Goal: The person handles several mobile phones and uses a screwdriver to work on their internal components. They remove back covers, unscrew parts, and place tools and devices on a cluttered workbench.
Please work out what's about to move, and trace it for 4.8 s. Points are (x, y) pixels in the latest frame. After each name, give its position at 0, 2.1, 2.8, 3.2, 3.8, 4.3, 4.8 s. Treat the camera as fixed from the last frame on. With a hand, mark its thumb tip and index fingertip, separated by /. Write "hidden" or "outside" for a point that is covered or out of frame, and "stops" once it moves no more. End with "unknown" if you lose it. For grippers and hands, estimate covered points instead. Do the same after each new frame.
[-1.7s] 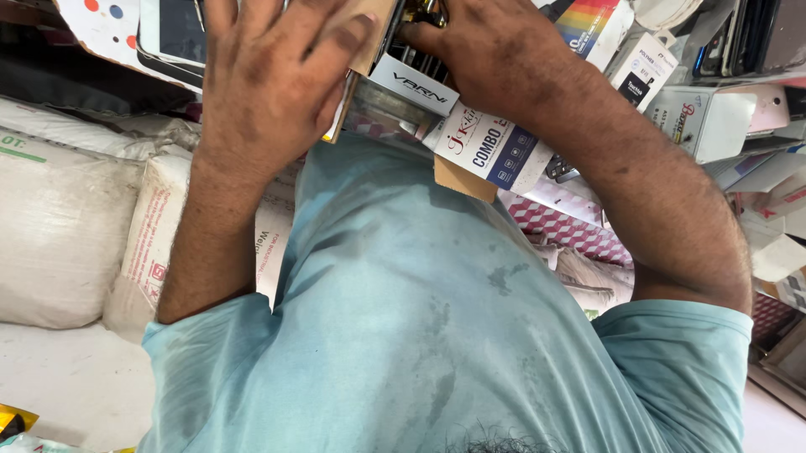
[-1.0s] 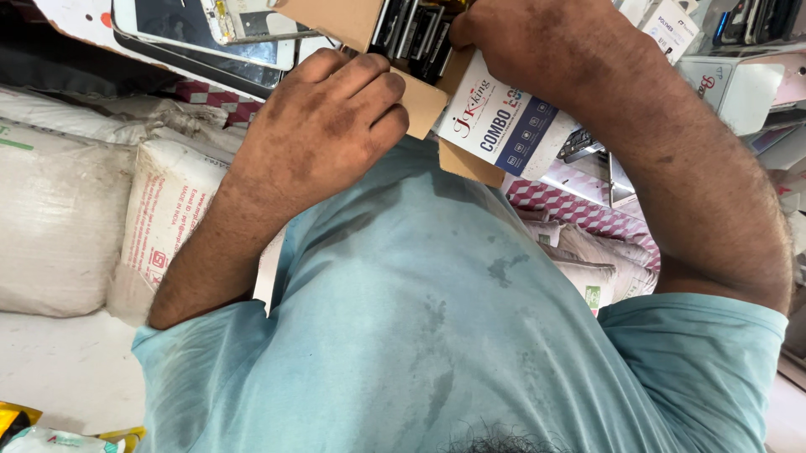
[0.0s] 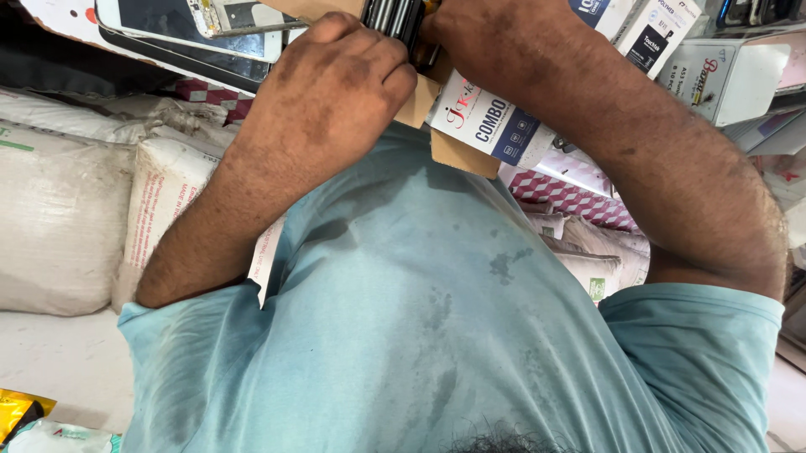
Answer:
gold smartphone: hidden (594, 108) (591, 126) (602, 122) (554, 109) (513, 97) (535, 107)
black phone without back cover: hidden (633, 135) (633, 135) (633, 135) (633, 135) (632, 123) (571, 129)
brown cardboard box of phones: (390, 28) (323, 27) stops
right hand: (457, 26)/(450, 31) (765, 201)/(779, 190) (560, 172)/(601, 144) (605, 163)/(615, 151) (548, 166)/(566, 168) (609, 146)/(644, 134) (565, 147)/(592, 135)

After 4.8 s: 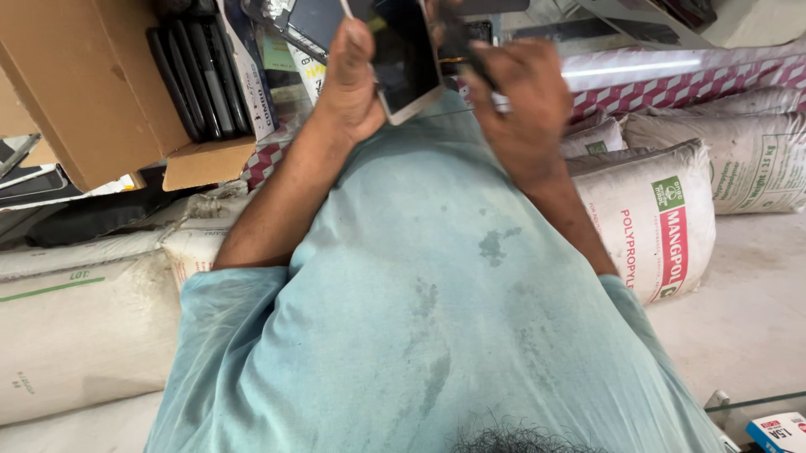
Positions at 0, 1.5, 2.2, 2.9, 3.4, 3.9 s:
gold smartphone: (401, 57) (399, 63) (342, 70) (359, 68) (385, 33) outside
black phone without back cover: (469, 53) (420, 38) (503, 32) (508, 15) (499, 24) (482, 15)
left hand: (350, 28)/outside outside (330, 16)/(350, 3) (293, 15)/(346, 4) unknown
right hand: (466, 75)/(484, 50) (463, 15)/(464, 9) (492, 49)/(512, 4) (486, 54)/outside (504, 55)/outside (454, 61)/outside

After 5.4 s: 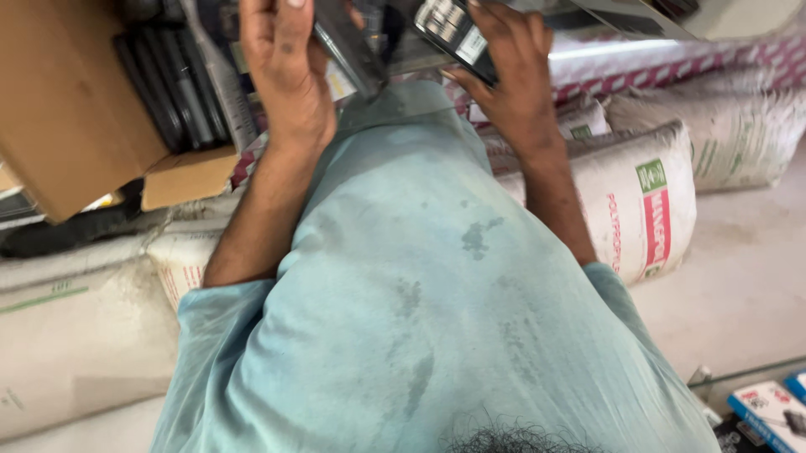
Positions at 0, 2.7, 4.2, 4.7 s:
black phone without back cover: (458, 35) (439, 10) hidden hidden
maroon keypad phone: hidden hidden (463, 45) (525, 28)
gray disassembled phone frame: (346, 44) (280, 13) (280, 13) hidden
left hand: outside (459, 117)/(499, 70) (474, 85)/(445, 23) (414, 76)/(415, 12)
right hand: (448, 78)/(476, 4) outside (474, 81)/(475, 9) (523, 25)/(500, 14)

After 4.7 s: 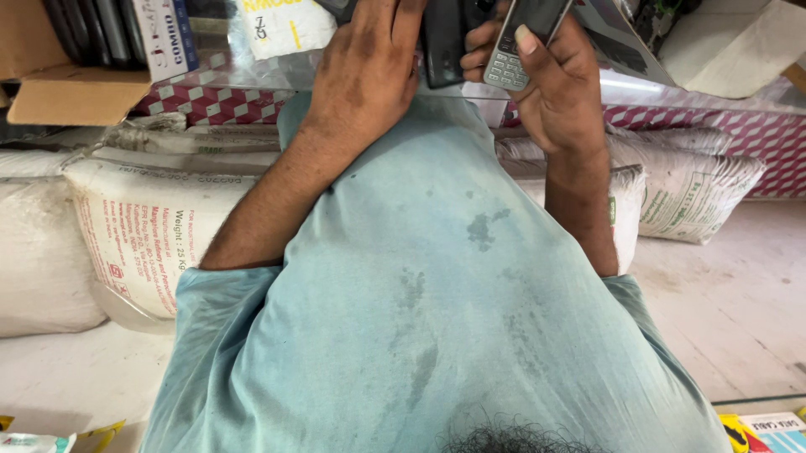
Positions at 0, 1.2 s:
maroon keypad phone: (526, 38) (517, 64)
left hand: (404, 58)/outside (448, 38)/(416, 11)
right hand: (525, 35)/(505, 17) (525, 70)/(494, 35)

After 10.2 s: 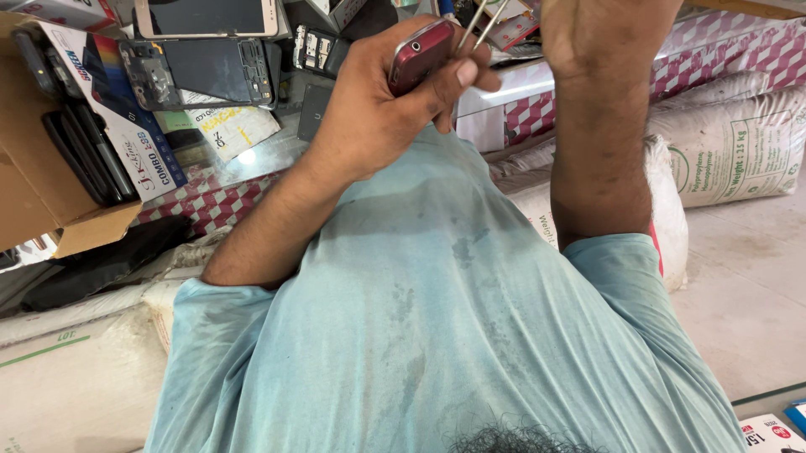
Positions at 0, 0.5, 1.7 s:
maroon keypad phone: (419, 57) (371, 70) (441, 78)
left hand: (468, 72)/(477, 60) (415, 63)/(406, 77) (434, 82)/(448, 30)

